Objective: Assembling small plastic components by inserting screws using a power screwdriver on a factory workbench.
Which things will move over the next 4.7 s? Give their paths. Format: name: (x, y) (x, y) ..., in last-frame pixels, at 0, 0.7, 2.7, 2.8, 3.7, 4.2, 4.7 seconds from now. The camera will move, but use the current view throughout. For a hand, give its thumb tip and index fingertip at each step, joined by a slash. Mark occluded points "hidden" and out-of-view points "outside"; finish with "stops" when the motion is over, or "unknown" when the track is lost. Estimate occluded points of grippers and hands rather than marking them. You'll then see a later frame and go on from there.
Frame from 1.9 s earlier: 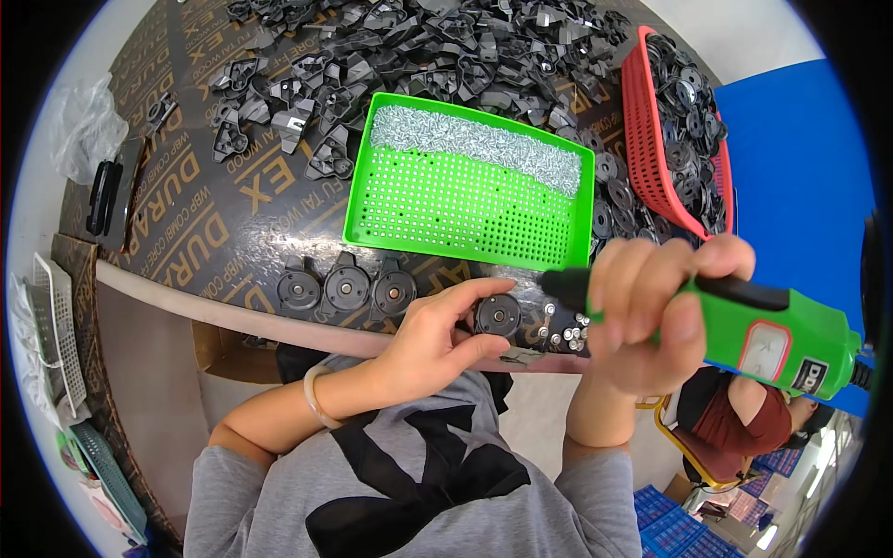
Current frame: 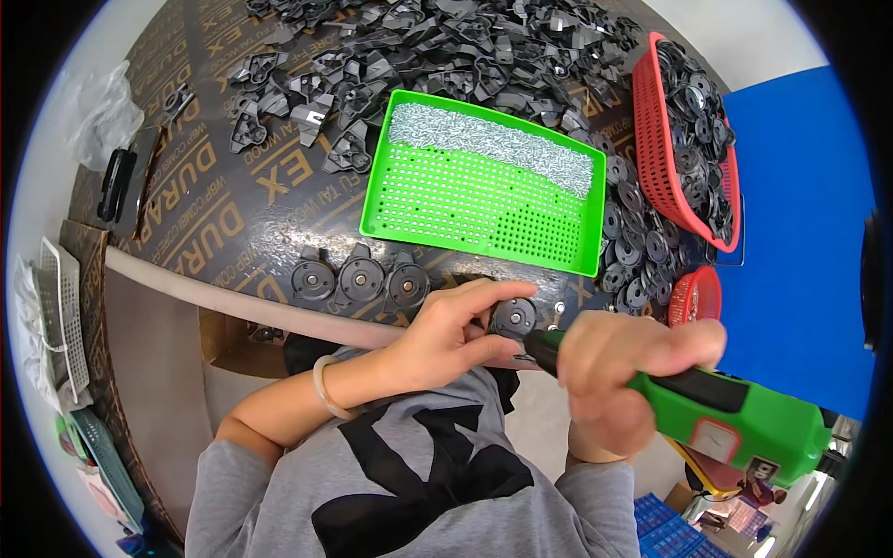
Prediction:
green electric screwdriver: (691, 405) (724, 341) (743, 328) (736, 335) (684, 405) (675, 383) (673, 381)
round black plastic component: (513, 318) (262, 348) hidden hidden hidden hidden hidden
round black plastic component: (406, 285) (406, 285) (491, 311) stops
left hand: (512, 350)/(532, 288) (309, 343)/(285, 308) (479, 344)/(491, 315) (478, 346)/(491, 315) (487, 336)/(493, 307) (485, 335)/(489, 310) (482, 334)/(481, 312)
right hand: (593, 419)/(665, 355) (723, 329)/(740, 263) (735, 283)/(755, 238) (738, 307)/(755, 260) (656, 403)/(692, 353) (624, 362)/(667, 332) (600, 365)/(655, 335)

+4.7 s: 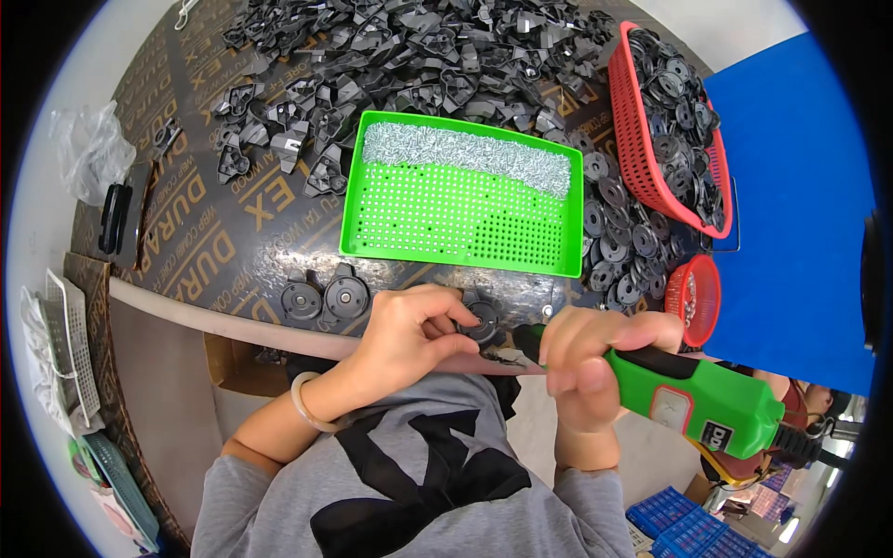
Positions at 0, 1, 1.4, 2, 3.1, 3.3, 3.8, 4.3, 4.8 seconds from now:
green electric screwdriver: (653, 379) (667, 251) (642, 205) (701, 303) (651, 358) (669, 341) (631, 221) (677, 379) (640, 403)
left hand: (469, 342)/(466, 320) (473, 350)/(471, 276) (483, 354)/(493, 291) (480, 344)/(485, 284) (469, 344)/(480, 289) (470, 339)/(477, 284) (475, 343)/(478, 283) stops
right hand: (573, 367)/(632, 333) (593, 204)/(637, 179) (568, 162)/(601, 137) (659, 272)/(691, 224) (540, 352)/(604, 299) (596, 337)/(657, 262) (556, 175)/(591, 152) (615, 383)/(693, 298) (537, 398)/(610, 348)

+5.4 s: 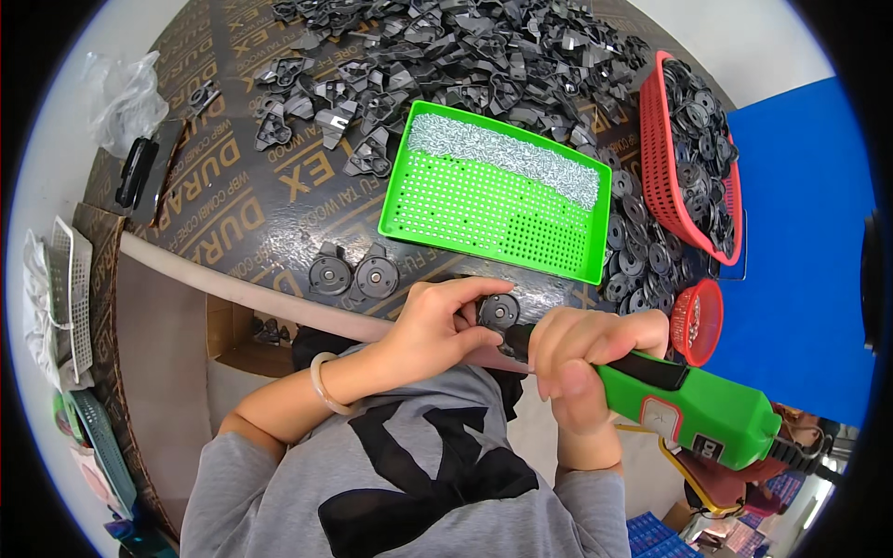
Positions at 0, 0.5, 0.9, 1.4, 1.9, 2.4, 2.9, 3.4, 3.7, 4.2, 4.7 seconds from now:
green electric screwdriver: (645, 391) (732, 365) (714, 311) (666, 243) (655, 248) (654, 249) (703, 298) (674, 362) (670, 364) (658, 355) (666, 250)
round black plastic component: (498, 312) (260, 364) hidden hidden hidden hidden hidden hidden hidden hidden hidden
round black plastic component: (375, 276) (375, 276) (371, 277) (417, 305) (474, 314) (482, 304) stops
left hand: (492, 338)/(506, 289) (242, 380)/(237, 313) (371, 286)/(349, 258) (423, 313)/(412, 289) (479, 318)/(485, 294) (483, 337)/(489, 281) (489, 329)/(490, 276) (489, 333)/(489, 280) (487, 333)/(489, 281) (477, 330)/(483, 281) (486, 327)/(489, 275)
right hand: (551, 369)/(608, 342) (718, 365)/(738, 300) (684, 276)/(714, 235) (608, 204)/(641, 183) (588, 207)/(622, 187) (577, 208)/(618, 191) (667, 276)/(698, 234) (608, 349)/(661, 302) (590, 354)/(654, 310) (555, 345)/(618, 308) (609, 214)/(647, 196)

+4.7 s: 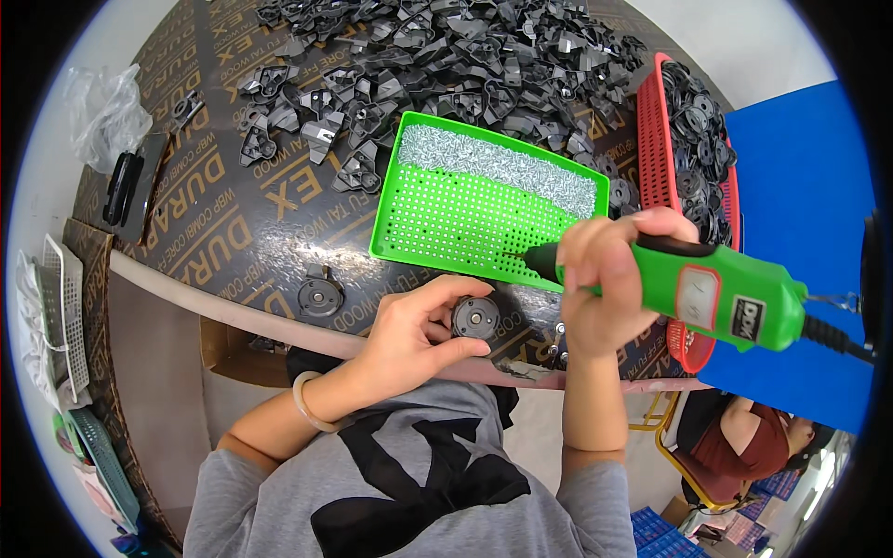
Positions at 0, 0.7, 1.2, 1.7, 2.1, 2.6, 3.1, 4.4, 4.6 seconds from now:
green electric screwdriver: (670, 279) (694, 355) (665, 373) (662, 378) (656, 370) (692, 312) (659, 257) (631, 418) (682, 426)
round black plastic component: (474, 318) (476, 319) (477, 320) (478, 322) (474, 324) (479, 316) (480, 319) (475, 319) (461, 347)
left hand: (482, 345)/(485, 292) (477, 350)/(484, 293) (478, 352)/(485, 294) (483, 350)/(488, 296) (479, 350)/(484, 298) (486, 344)/(484, 290) (489, 347)/(484, 290) (482, 344)/(479, 293) (462, 379)/(463, 326)
right hand: (613, 242)/(653, 220) (658, 356)/(712, 282) (567, 385)/(641, 314) (563, 379)/(632, 320) (539, 355)/(603, 319) (643, 272)/(683, 236) (596, 204)/(626, 186) (512, 401)/(585, 359) (641, 448)/(683, 362)

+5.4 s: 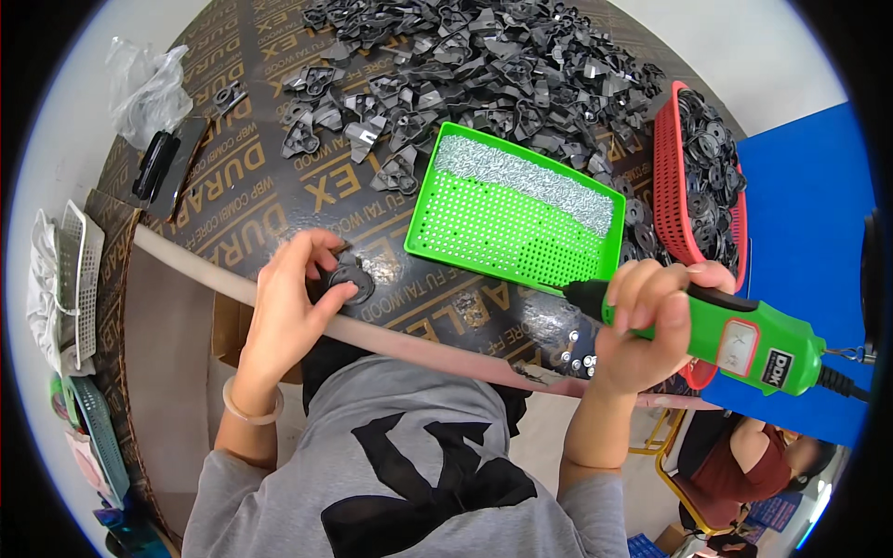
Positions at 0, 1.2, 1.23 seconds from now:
green electric screwdriver: (705, 324) (706, 331) (713, 342)
round black plastic component: (350, 285) (488, 314) (492, 314)
left hand: (348, 290)/(332, 246) (489, 337)/(505, 294) (492, 338)/(507, 295)
right hand: (683, 304)/(702, 265) (684, 318)/(710, 280) (698, 334)/(722, 291)

